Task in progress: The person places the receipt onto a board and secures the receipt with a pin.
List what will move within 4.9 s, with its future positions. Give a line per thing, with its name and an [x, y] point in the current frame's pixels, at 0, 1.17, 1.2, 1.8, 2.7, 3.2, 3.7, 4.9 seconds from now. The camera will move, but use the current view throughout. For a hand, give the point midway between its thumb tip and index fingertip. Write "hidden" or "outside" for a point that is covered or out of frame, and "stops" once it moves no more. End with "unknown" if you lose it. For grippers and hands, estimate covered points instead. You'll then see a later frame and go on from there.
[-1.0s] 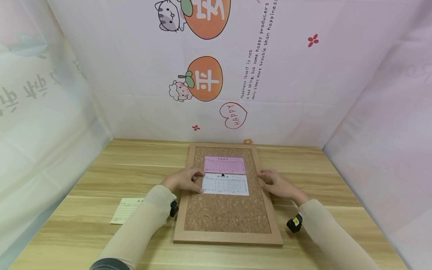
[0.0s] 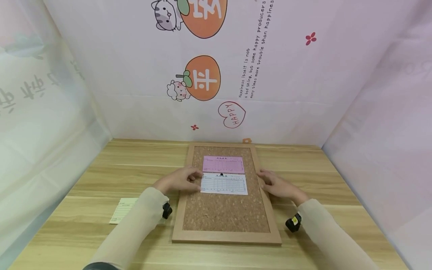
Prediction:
yellow paper receipt: [124, 210] [124, 210] [124, 210] [124, 210] [140, 211] stops
left hand: [206, 182] [166, 192] [165, 192] [141, 195] [134, 205] stops

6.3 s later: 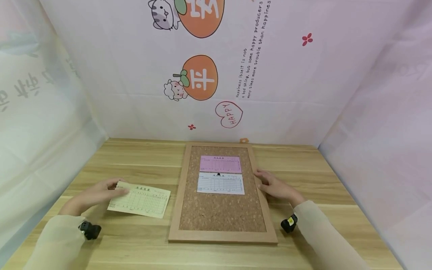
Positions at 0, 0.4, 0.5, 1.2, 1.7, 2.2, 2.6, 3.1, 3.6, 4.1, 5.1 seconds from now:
yellow paper receipt: [139, 200] [141, 195] [141, 193] [154, 191] [168, 190] [179, 191] [187, 193] [192, 194] [200, 196] [204, 195] [210, 195]
left hand: [132, 188] [133, 185] [133, 184] [144, 181] [159, 181] [171, 184] [179, 185] [184, 186] [191, 186] [195, 185] [202, 184]
right hand: [260, 178] [260, 178] [261, 178] [261, 178] [260, 178] [260, 178] [260, 178] [258, 178] [251, 184] [245, 188] [238, 195]

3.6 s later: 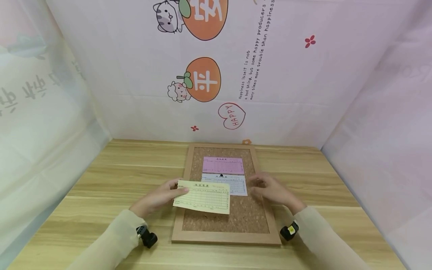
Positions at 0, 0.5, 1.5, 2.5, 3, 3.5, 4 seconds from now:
yellow paper receipt: [203, 197] [207, 196] [213, 195] [218, 197] [221, 202] [223, 206] [224, 209]
left hand: [194, 187] [198, 186] [205, 185] [200, 194] [203, 197] [206, 203] [207, 205]
right hand: [254, 185] [248, 189] [241, 196] [244, 198] [247, 202] [249, 206] [249, 208]

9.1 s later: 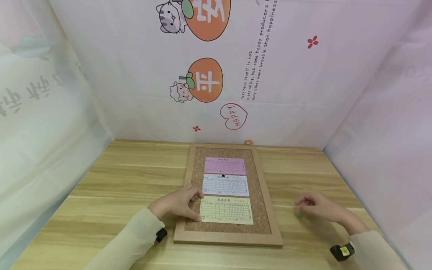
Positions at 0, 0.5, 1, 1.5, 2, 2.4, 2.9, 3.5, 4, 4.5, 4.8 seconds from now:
green push pin: [300, 214] [300, 215] [299, 216] [298, 213] [293, 206] [286, 202] [273, 199] [258, 194] [244, 192] [236, 192] [232, 194]
right hand: [301, 206] [306, 214] [305, 215] [304, 212] [298, 207] [291, 203] [279, 197] [264, 194] [249, 193] [242, 193] [237, 194]

